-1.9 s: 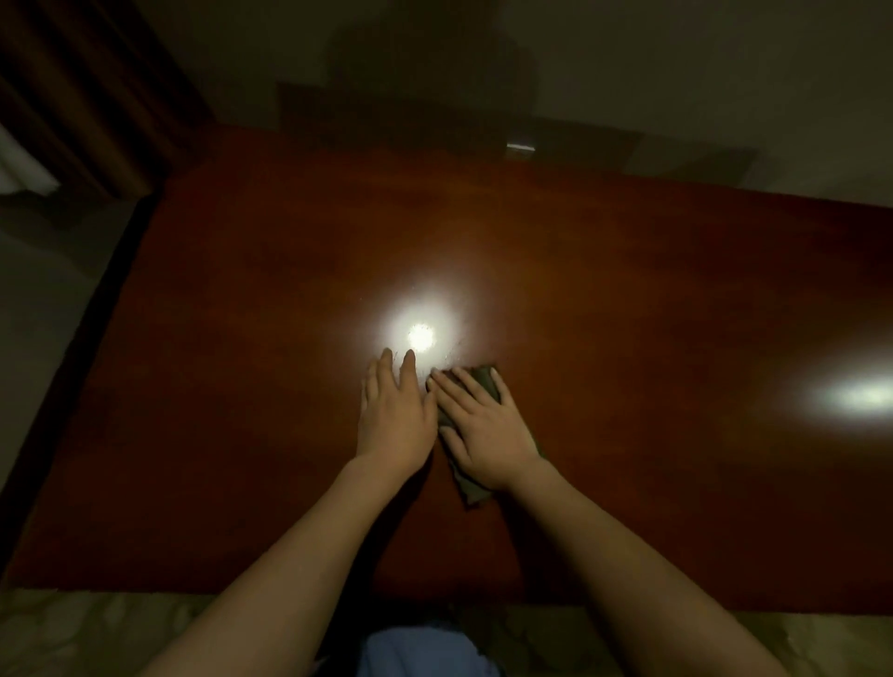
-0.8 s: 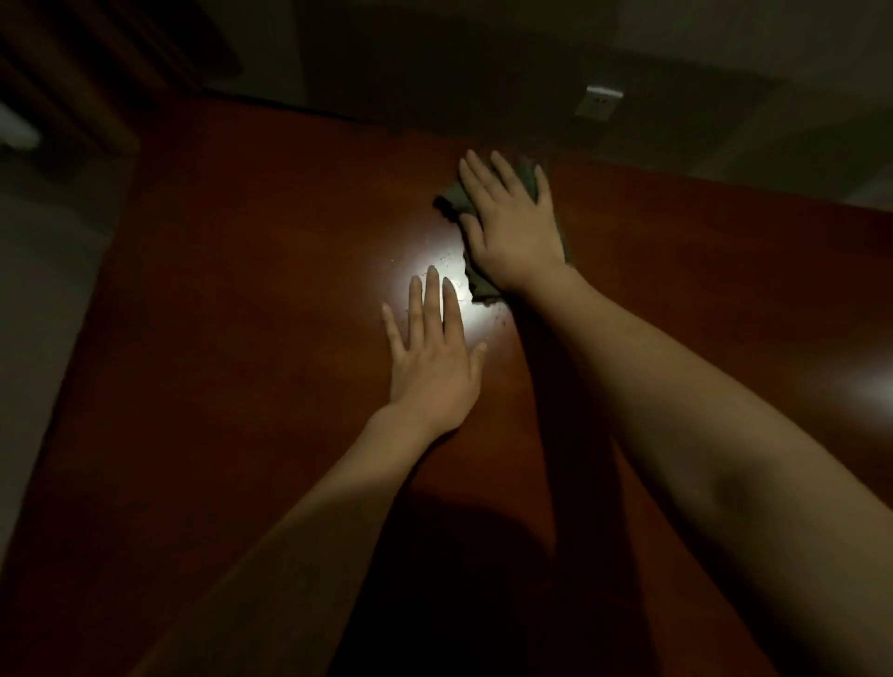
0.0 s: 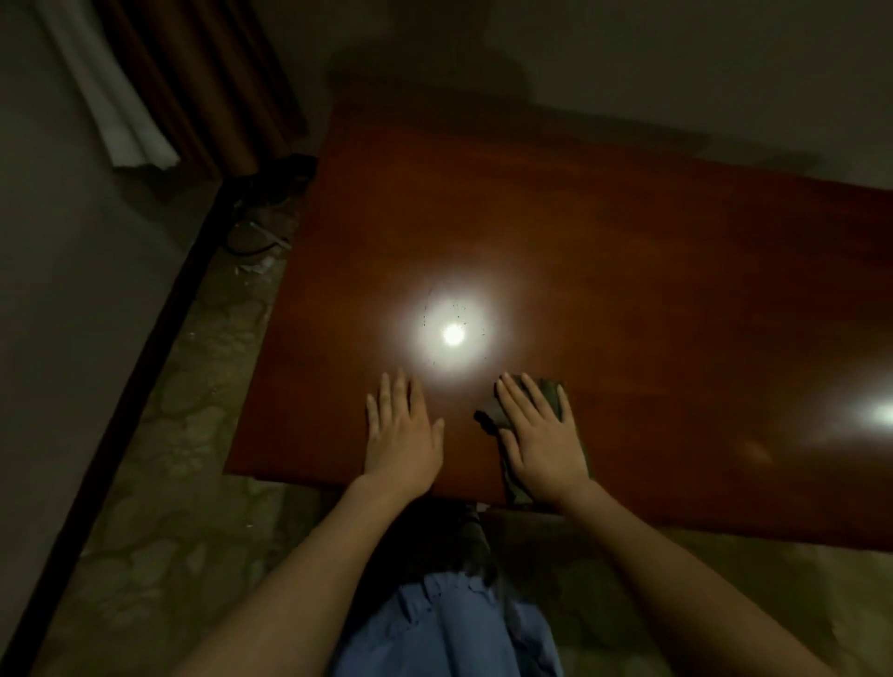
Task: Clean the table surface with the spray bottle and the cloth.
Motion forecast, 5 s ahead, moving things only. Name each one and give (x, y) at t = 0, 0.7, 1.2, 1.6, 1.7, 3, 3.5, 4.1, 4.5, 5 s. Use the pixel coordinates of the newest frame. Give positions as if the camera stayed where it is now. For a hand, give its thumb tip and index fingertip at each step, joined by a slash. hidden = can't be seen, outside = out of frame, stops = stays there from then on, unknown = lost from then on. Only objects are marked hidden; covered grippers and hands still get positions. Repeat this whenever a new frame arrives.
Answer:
dark gray-green cloth: (520, 433) (491, 416) (505, 272) (496, 162) (487, 153) (387, 441) (411, 300) (423, 153) (384, 186) (347, 357)
left hand: (438, 410)/(409, 368) (430, 363)/(408, 322) (462, 235)/(440, 207) (463, 219)/(430, 192) (463, 219)/(431, 194) (332, 390)/(314, 345) (359, 277)/(345, 241) (366, 227)/(351, 208) (346, 219)/(335, 207) (268, 362)/(254, 329)
right hand: (500, 426)/(501, 386) (467, 416)/(457, 376) (486, 266)/(477, 239) (480, 149)/(474, 128) (471, 136)/(470, 114) (364, 470)/(354, 417) (390, 295)/(390, 266) (404, 139)/(403, 117) (361, 175)/(361, 147) (319, 355)/(326, 321)

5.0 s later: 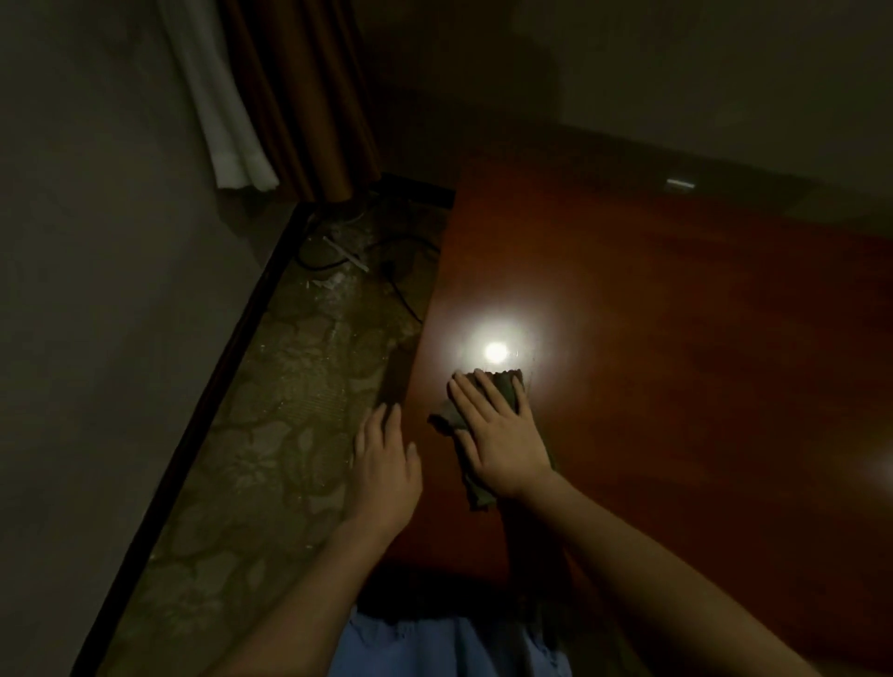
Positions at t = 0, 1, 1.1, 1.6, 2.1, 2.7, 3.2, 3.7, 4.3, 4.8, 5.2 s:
dark gray-green cloth: (483, 433) (482, 305) (483, 276) (482, 195) (487, 198) (601, 218) outside outside outside (860, 296) (564, 247)
left hand: (408, 436)/(391, 397) (459, 329)/(439, 307) (469, 302)/(449, 277) (495, 272)/(469, 247) (494, 273)/(469, 253) (508, 263)/(480, 236) outside outside outside (807, 318)/(780, 289) (536, 304)/(508, 278)
right hand: (456, 430)/(457, 388) (440, 312)/(440, 274) (452, 274)/(454, 237) (472, 169)/(473, 143) (470, 181)/(477, 154) (590, 196)/(595, 170) outside outside outside (845, 278)/(860, 254) (546, 234)/(552, 204)

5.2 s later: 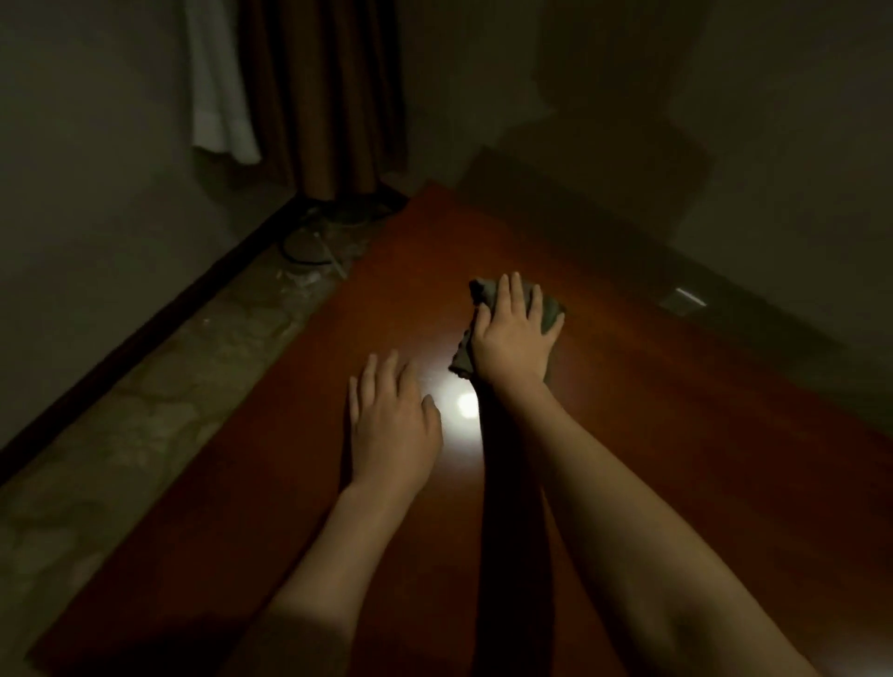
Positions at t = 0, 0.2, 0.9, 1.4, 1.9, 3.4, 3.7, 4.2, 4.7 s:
dark gray-green cloth: (502, 325) (405, 285) (567, 406) outside outside (365, 348) (303, 380) (635, 520) outside
left hand: (424, 384)/(406, 340) (338, 387)/(323, 343) (525, 446)/(500, 394) outside outside (271, 489)/(252, 430) (286, 491)/(258, 436) (607, 604)/(586, 533) outside
right hand: (483, 303)/(506, 271) (378, 263)/(399, 230) (544, 382)/(548, 340) outside outside (335, 329)/(353, 290) (252, 370)/(258, 330) (613, 497)/(618, 446) outside

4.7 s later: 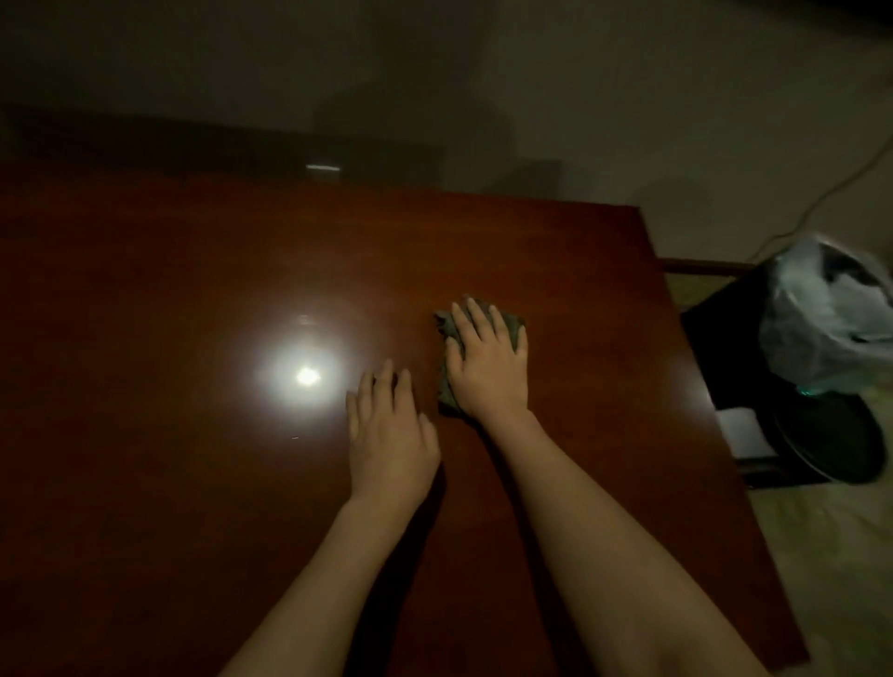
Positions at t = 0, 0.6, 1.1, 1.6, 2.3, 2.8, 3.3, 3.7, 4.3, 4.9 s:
dark gray-green cloth: (476, 357) (700, 438) (344, 407) outside outside (378, 444) (686, 465) (723, 542) (6, 490) outside
left hand: (422, 405)/(402, 358) (602, 457)/(587, 404) (178, 489)/(170, 428) outside outside (236, 555)/(208, 493) (596, 536)/(569, 475) (552, 558)/(528, 493) outside outside
right hand: (449, 337)/(454, 300) (686, 409)/(699, 380) (310, 388)/(338, 346) outside outside (344, 427)/(354, 380) (667, 442)/(670, 405) (705, 514)/(714, 478) outside outside

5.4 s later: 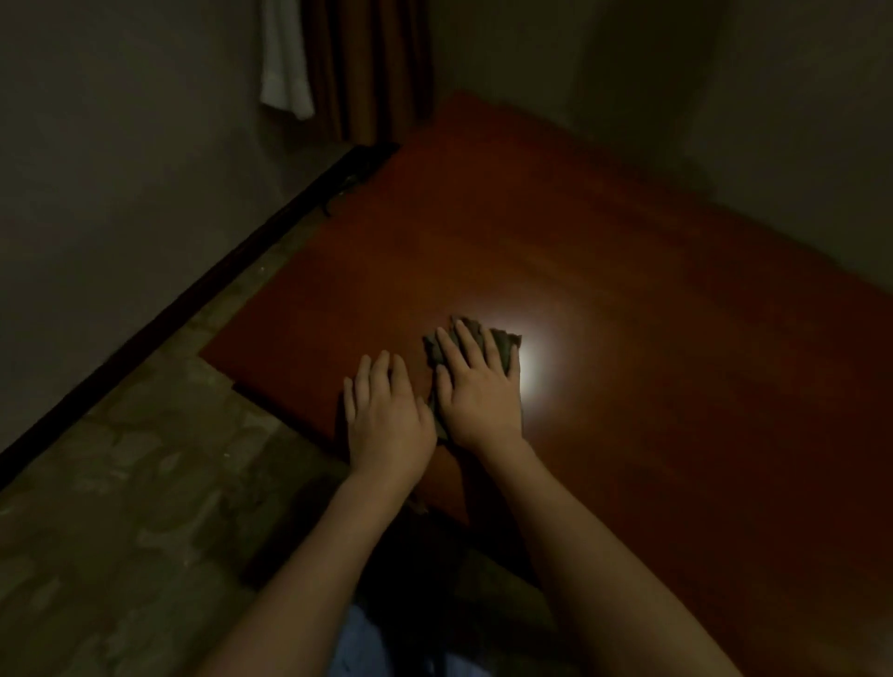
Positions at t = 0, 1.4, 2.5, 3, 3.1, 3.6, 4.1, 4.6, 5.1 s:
dark gray-green cloth: (469, 371) outside (257, 315) (511, 457) (615, 513) outside outside outside outside
left hand: (418, 383)/(389, 339) outside (206, 410)/(179, 378) (436, 427)/(413, 381) (553, 453)/(533, 403) outside outside outside outside
right hand: (439, 364)/(439, 328) outside (210, 321)/(212, 294) (475, 465)/(470, 424) (579, 516)/(571, 471) outside outside outside outside

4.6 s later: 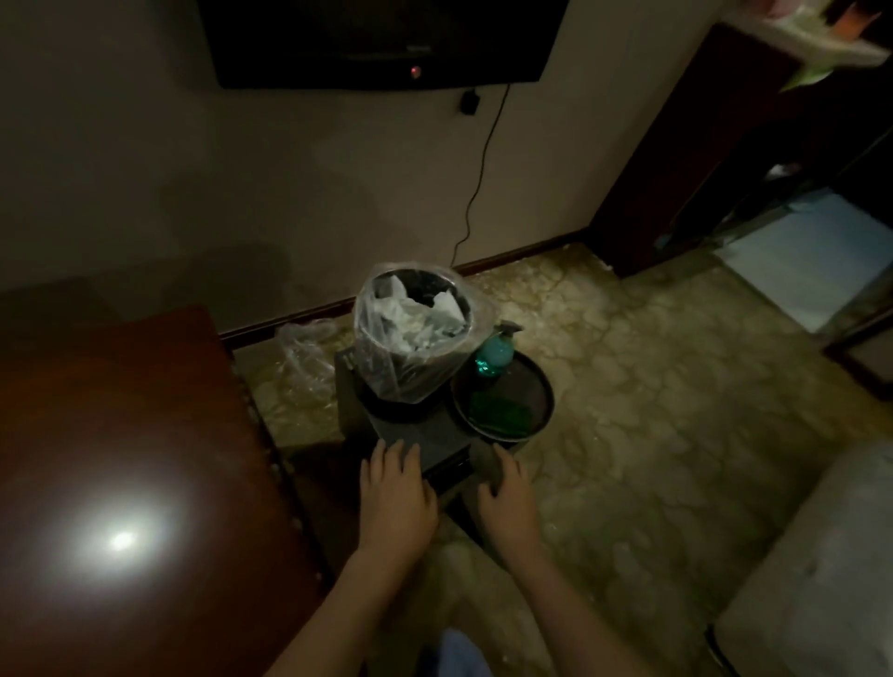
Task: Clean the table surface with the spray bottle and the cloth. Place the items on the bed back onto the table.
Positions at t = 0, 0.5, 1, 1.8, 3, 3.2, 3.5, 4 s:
dark gray-green cloth: (483, 472) (553, 396) (528, 368) hidden hidden hidden hidden hidden
left hand: (426, 469)/(411, 429) (504, 394)/(491, 370) (509, 362)/(493, 351) (444, 463)/(405, 450) unknown
right hand: (482, 482)/(494, 445) (557, 399)/(556, 380) (542, 376)/(526, 366) (462, 445)/(452, 445) unknown

